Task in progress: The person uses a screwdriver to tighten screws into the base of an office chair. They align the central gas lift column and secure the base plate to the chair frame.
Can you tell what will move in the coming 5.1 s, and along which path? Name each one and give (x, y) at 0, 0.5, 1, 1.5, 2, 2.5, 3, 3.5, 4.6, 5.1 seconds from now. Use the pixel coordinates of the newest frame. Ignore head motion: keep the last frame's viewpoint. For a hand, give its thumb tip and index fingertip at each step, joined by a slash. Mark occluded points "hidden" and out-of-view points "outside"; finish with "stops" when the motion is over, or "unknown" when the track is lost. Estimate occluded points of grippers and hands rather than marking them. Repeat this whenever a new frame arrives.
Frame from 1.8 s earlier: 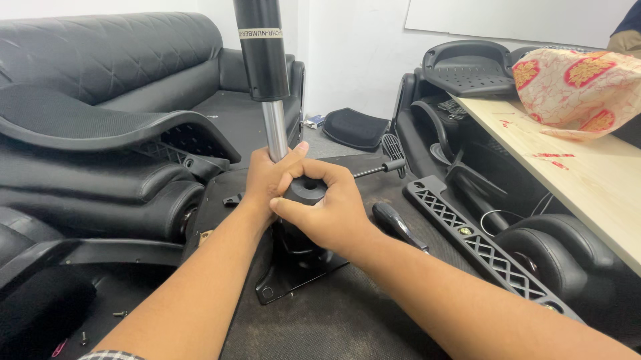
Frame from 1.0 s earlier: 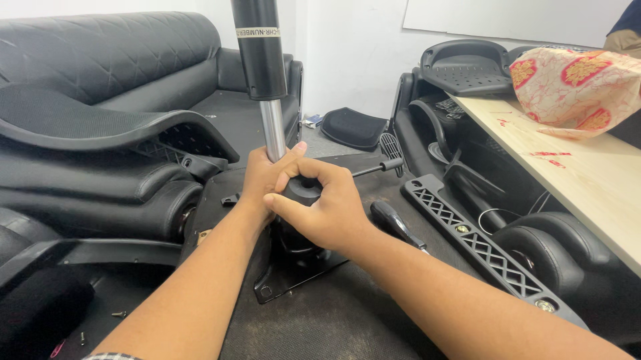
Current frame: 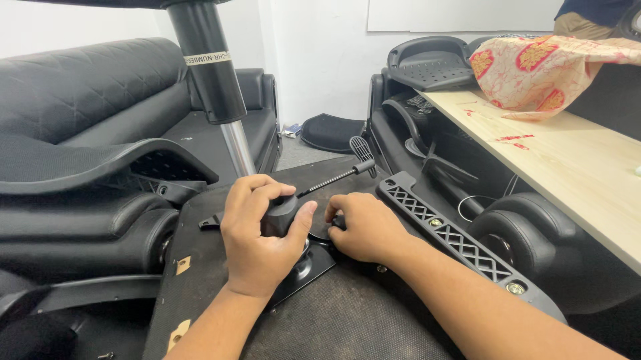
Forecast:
black-handled screwdriver: (340, 221) (338, 216) (352, 202) (375, 190) (412, 166) (431, 160) (448, 151) (430, 146) (435, 151) (432, 152)
chair gas lift column with black base plate: (239, 152) (238, 154) (233, 159) (237, 163) (231, 162) stops
left hand: (309, 206)/(288, 193) (306, 214)/(295, 193) (344, 241)/(335, 216) (366, 262)/(352, 247) (365, 254)/(348, 252) (407, 236)/(388, 215) (437, 237)/(424, 222) (434, 247)/(423, 219) (435, 249)/(422, 223) (441, 252)/(421, 227)
right hand: (333, 233)/(333, 222) (341, 232)/(333, 216) (338, 200)/(356, 183) (360, 169)/(382, 149) (425, 127)/(422, 126) (442, 102)/(440, 101) (448, 91)/(455, 87) (412, 92)/(417, 81) (427, 86)/(430, 69) (422, 96)/(429, 83)

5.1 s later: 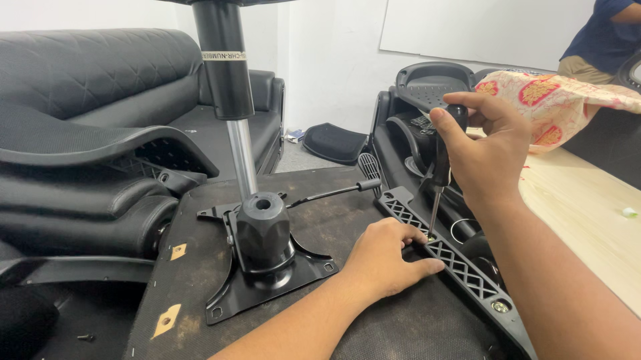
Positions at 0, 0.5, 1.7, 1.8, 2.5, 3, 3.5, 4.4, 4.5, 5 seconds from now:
black-handled screwdriver: (442, 170) (436, 167) (443, 171) (442, 170) (440, 169) (442, 169) (446, 170) (446, 173) (444, 174) (458, 174)
right hand: (437, 115)/(446, 103) (427, 113)/(433, 101) (437, 108)/(447, 107) (443, 106)/(446, 104) (457, 111)/(442, 106) (446, 104)/(437, 100) (467, 87)/(454, 114) (445, 149)/(438, 157) (455, 154)/(448, 165) (451, 141)/(462, 141)

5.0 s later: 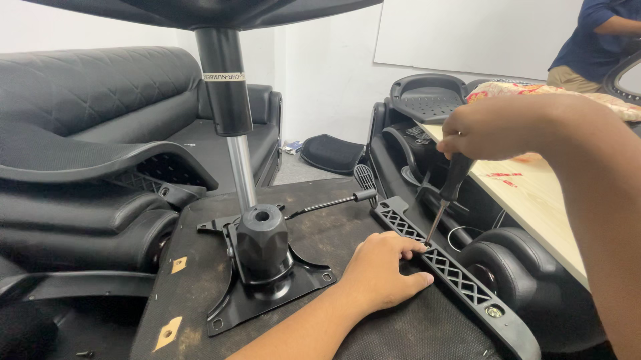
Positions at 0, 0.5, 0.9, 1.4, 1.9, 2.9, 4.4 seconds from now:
black-handled screwdriver: (453, 182) (436, 179) (437, 178) (442, 177) (452, 184) (438, 182) (468, 184)
right hand: (444, 151)/(455, 150) (409, 141)/(433, 146) (453, 92)/(446, 133) (455, 114)/(452, 117) (479, 106)/(468, 117) (447, 103)/(430, 120) (472, 164)/(460, 177)

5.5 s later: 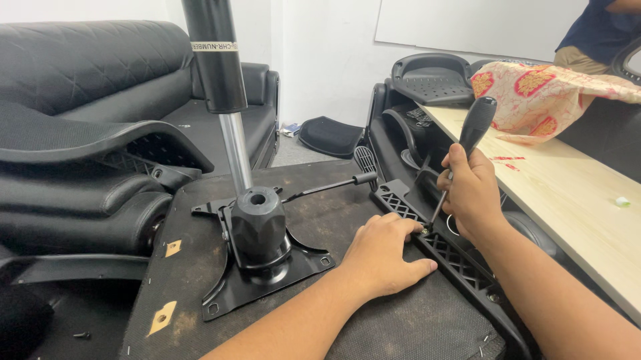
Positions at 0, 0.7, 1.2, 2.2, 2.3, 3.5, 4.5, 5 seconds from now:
black-handled screwdriver: (458, 162) (485, 174) (492, 171) (496, 170) (496, 171) (492, 174) (478, 157) (478, 159)
left hand: (433, 269)/(418, 231) (438, 233)/(426, 230) (420, 229)/(425, 224) (424, 230)/(419, 229) (421, 230)/(417, 230) (433, 250)/(426, 260) (374, 182)/(462, 215) (355, 190)/(452, 218)
right hand: (456, 145)/(450, 161) (490, 152)/(476, 167) (498, 149)/(481, 164) (504, 151)/(486, 164) (505, 151)/(486, 164) (499, 154)/(482, 166) (465, 151)/(458, 168) (468, 151)/(459, 168)

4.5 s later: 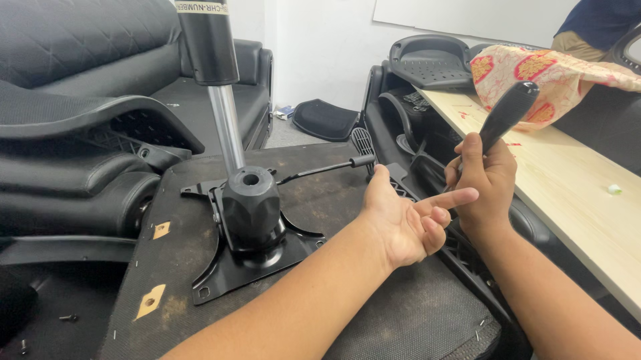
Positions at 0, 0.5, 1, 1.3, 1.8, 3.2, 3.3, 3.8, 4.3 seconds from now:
black-handled screwdriver: (486, 140) (485, 143) (485, 156) (486, 157) (487, 159) (422, 167) (411, 170) (405, 180) (406, 184)
brass-coloured screw: hidden hidden hidden (425, 210) (422, 212) (358, 224) (351, 218) (341, 233) (308, 274)
left hand: (373, 166)/(465, 201) (353, 173)/(455, 204) (350, 180)/(441, 214) (376, 174)/(423, 211) (427, 216)/(423, 212) (362, 228)/(361, 229) (355, 224)/(355, 224) (346, 241)/(342, 240) (311, 286)/(311, 279)
right hand: (472, 134)/(463, 152) (476, 133)/(464, 152) (488, 136)/(472, 153) (491, 138)/(474, 153) (495, 137)/(477, 152) (429, 148)/(409, 165) (411, 158)/(392, 172) (413, 165)/(402, 161) (408, 169)/(403, 176)

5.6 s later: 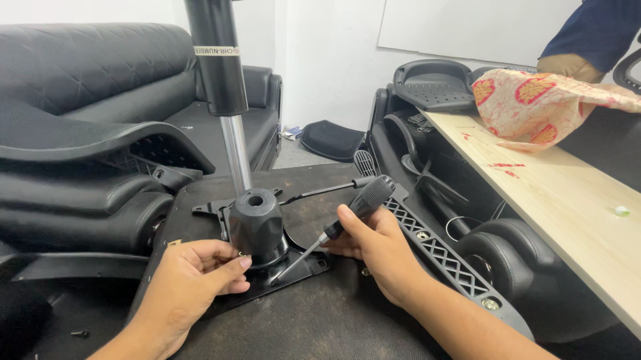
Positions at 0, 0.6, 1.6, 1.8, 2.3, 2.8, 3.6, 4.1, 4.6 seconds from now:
black-handled screwdriver: (337, 227) (346, 223) (311, 206) (309, 208) (311, 215) (308, 214) (278, 204) (265, 204) (263, 205)
brass-coloured screw: (243, 257) (255, 259) (257, 281) (260, 289) stops
left hand: (246, 261)/(251, 265) (257, 268)/(260, 270) (261, 293)/(255, 284) (259, 300)/(255, 289) (261, 297)/(252, 292) (260, 298)/(255, 289) (253, 298)/(258, 282) (253, 294)/(262, 274) (256, 292)/(259, 273)
right hand: (344, 207)/(332, 217) (355, 203)/(349, 218) (307, 188)/(308, 193) (303, 193)/(304, 198) (311, 195)/(308, 208) (307, 198)/(307, 205) (264, 193)/(271, 195) (245, 202)/(260, 199) (240, 209)/(254, 204)

